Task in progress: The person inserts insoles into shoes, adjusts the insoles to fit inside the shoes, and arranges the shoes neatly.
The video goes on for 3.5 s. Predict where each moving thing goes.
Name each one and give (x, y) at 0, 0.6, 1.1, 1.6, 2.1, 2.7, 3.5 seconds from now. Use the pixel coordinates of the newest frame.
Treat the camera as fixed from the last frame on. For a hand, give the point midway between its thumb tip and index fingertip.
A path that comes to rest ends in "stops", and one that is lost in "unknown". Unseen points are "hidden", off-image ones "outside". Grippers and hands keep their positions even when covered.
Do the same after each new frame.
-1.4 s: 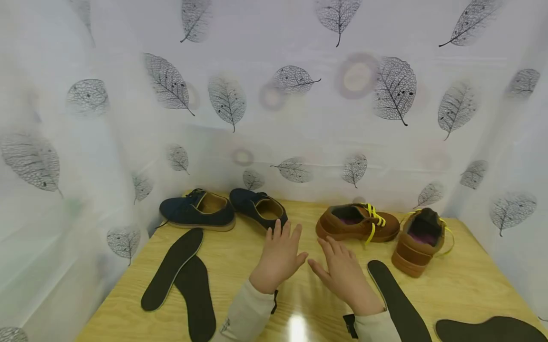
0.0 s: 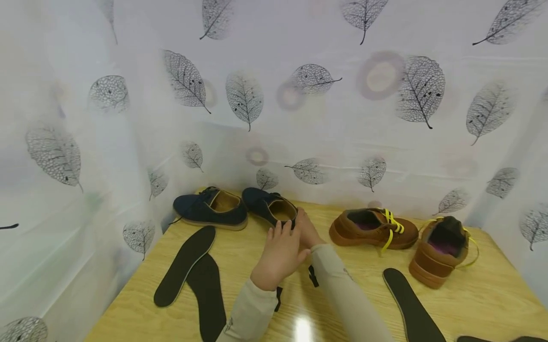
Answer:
navy blue shoe: (271, 207) (280, 214) (297, 229) (311, 243) (327, 260) (337, 270) (337, 272)
left hand: (305, 238) (301, 245) (296, 246) (303, 246) (315, 255) (322, 266) (320, 269)
right hand: (291, 218) (300, 228) (309, 247) (320, 266) (332, 286) (336, 301) (334, 305)

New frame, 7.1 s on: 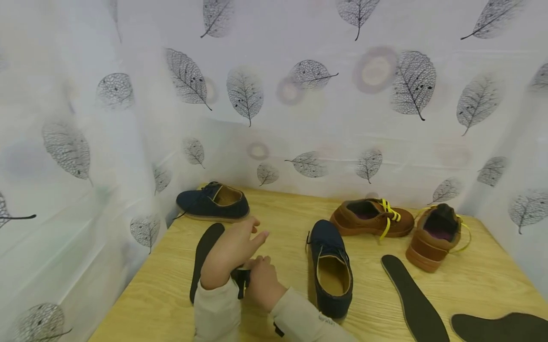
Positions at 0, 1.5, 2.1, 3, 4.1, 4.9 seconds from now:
black insole: hidden (320, 249) (329, 240) (368, 246) (378, 303) (356, 302)
black insole: (203, 258) (229, 266) stops
left hand: (265, 230) (306, 247) (317, 237) (326, 229) (333, 251) (331, 248)

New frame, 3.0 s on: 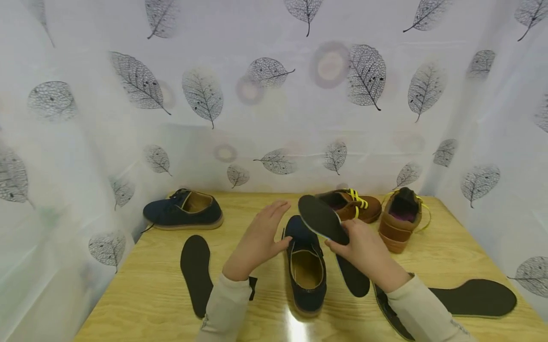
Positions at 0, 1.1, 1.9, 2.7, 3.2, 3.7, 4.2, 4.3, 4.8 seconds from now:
black insole: (334, 237) (344, 292) (324, 294) (310, 288) (306, 282) (306, 278) (305, 277) (305, 276) (303, 270)
left hand: (293, 225) (305, 246) (301, 243) stops
right hand: (334, 242) (348, 295) (322, 288) (305, 276) (302, 272) (301, 304) (303, 295) (304, 290) (304, 276)

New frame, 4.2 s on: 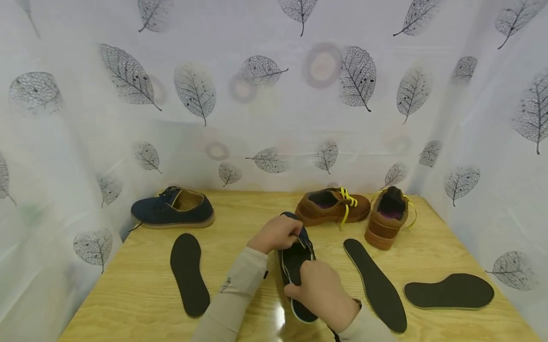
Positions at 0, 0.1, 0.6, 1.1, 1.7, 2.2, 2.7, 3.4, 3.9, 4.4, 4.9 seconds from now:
black insole: (298, 274) (298, 273) (296, 266) (296, 265) (298, 269) (298, 267) (297, 263) (295, 261) stops
right hand: (296, 291) (297, 287) (296, 272) (293, 282) (298, 297) (300, 287) (300, 278) (295, 275) (303, 275) (305, 270) (297, 264)

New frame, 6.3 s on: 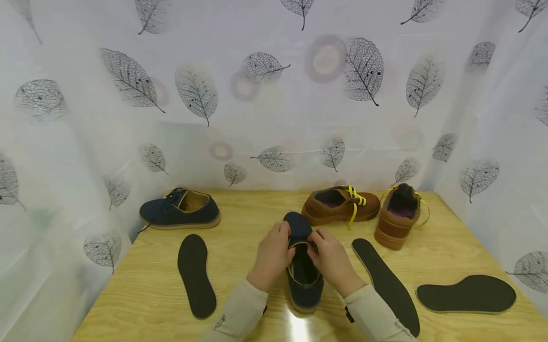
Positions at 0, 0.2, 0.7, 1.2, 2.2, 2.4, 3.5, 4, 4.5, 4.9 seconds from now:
left hand: (293, 243) (288, 246) (290, 243) (290, 243) (285, 233) (284, 231) (289, 233) (288, 227) (289, 226) (288, 231)
right hand: (308, 247) (307, 248) (304, 249) (305, 248) (314, 246) (314, 249) (316, 240) (312, 224) (302, 218) (299, 221)

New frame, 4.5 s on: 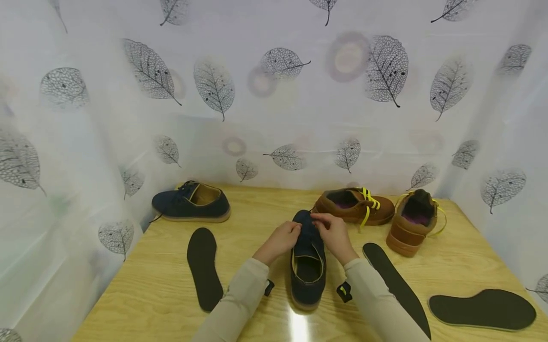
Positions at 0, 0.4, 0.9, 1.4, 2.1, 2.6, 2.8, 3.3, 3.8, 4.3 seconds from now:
navy blue shoe: (192, 202) (192, 202) (192, 202) (192, 202) (192, 202) (193, 203) (192, 202) (196, 201) (209, 204) (228, 213)
left hand: (301, 226) (300, 231) (300, 229) (283, 215) (213, 202) (185, 208) (187, 208) (191, 208) (197, 207) (210, 212)

